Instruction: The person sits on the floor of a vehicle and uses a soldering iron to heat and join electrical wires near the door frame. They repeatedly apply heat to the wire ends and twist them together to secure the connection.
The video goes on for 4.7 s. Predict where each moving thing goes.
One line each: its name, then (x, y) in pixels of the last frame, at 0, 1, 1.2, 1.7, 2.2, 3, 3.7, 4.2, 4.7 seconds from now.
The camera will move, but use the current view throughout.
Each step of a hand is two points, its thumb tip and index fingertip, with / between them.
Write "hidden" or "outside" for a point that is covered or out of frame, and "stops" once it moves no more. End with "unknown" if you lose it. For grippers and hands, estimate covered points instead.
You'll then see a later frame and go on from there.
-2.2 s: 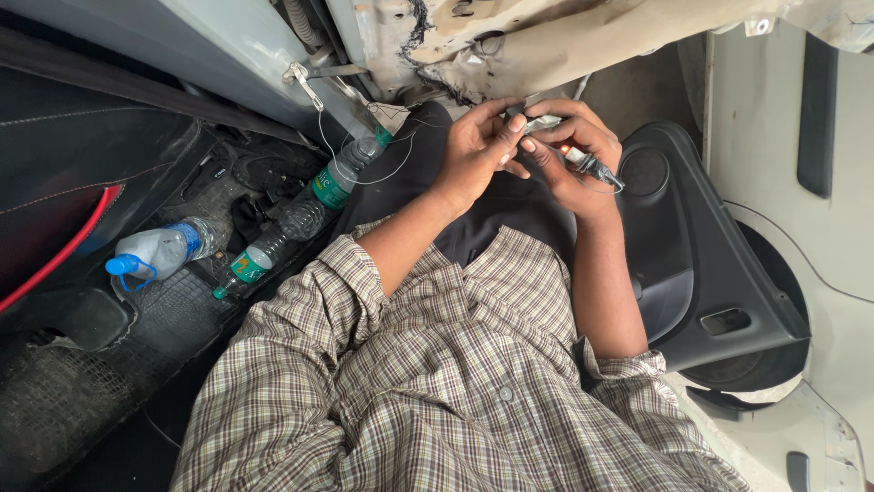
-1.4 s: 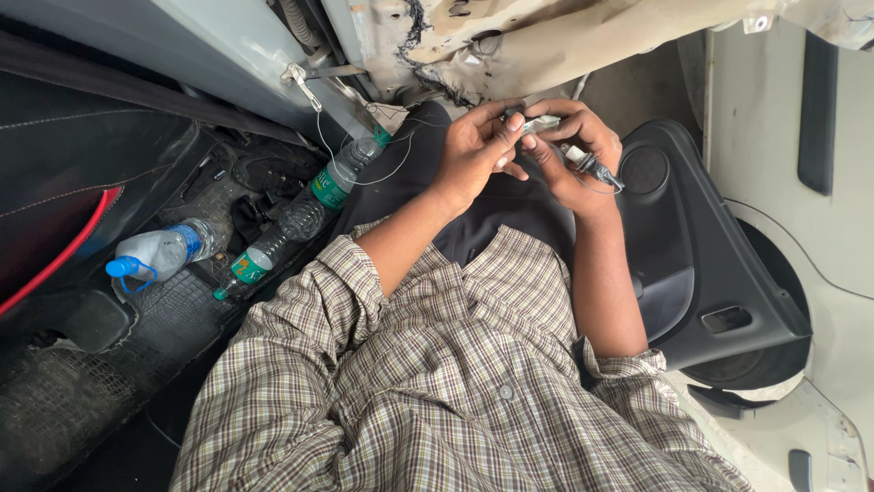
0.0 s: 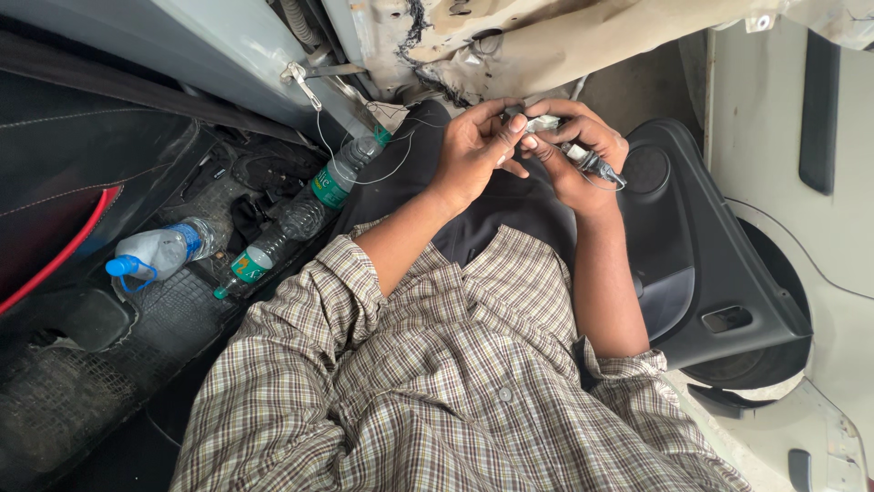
left hand: (521, 122)/(527, 105) (520, 122)/(520, 105) (520, 121)/(518, 112) (519, 121)/(517, 112) (523, 123)/(526, 104) (519, 121)/(529, 110) (521, 121)/(524, 107) (520, 122)/(519, 109) (519, 125)/(509, 114)

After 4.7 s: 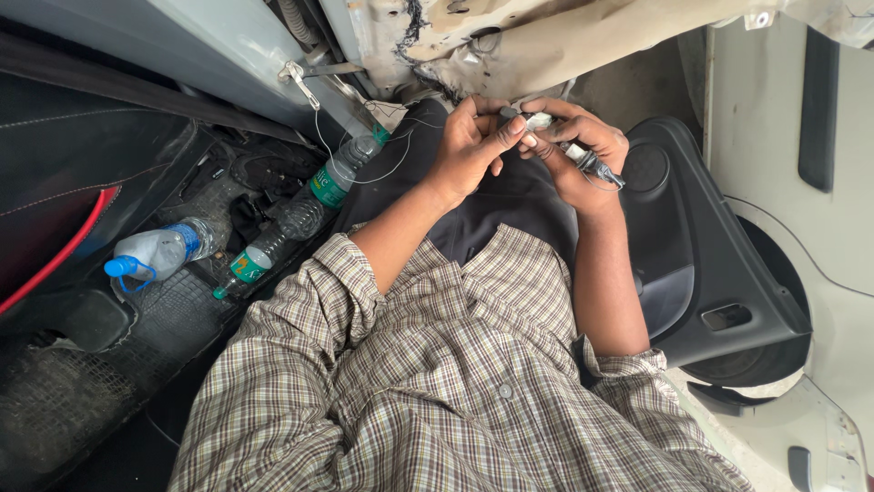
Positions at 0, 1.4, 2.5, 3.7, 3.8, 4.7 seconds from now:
wiring harness with white connector: (537, 120) (517, 136) (563, 163) stops
test lamp bulb with wire leads: (589, 161) (582, 168) (261, 197) hidden hidden hidden
left hand: (518, 123)/(508, 113) (509, 117)/(490, 120) (248, 193)/(239, 209) (313, 271)/(317, 259) (314, 262)/(315, 252) (244, 339)/(218, 339)
right hand: (525, 136)/(545, 140) (525, 133)/(529, 139) (489, 217)/(511, 169) (525, 234)/(575, 208) (526, 233)/(577, 211) (534, 253)/(569, 225)

